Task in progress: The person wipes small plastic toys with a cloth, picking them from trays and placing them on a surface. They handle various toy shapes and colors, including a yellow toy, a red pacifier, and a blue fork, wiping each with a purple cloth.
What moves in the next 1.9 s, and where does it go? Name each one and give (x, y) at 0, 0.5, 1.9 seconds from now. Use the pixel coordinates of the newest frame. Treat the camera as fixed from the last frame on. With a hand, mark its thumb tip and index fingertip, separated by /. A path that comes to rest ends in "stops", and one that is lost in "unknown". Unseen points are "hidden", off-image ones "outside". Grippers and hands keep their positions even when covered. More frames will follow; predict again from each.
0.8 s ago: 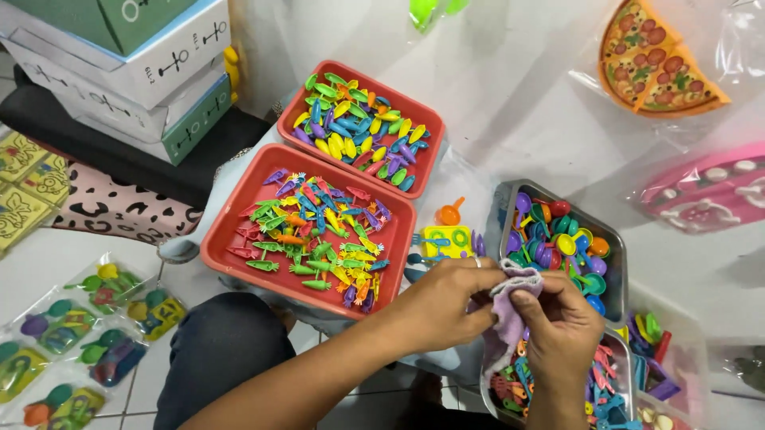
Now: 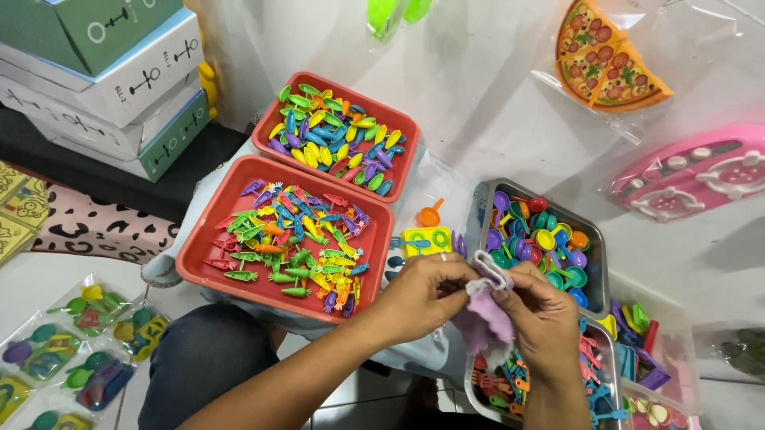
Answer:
left hand: (464, 299)/(480, 291) (471, 302)/(475, 297) (473, 288)/(490, 265)

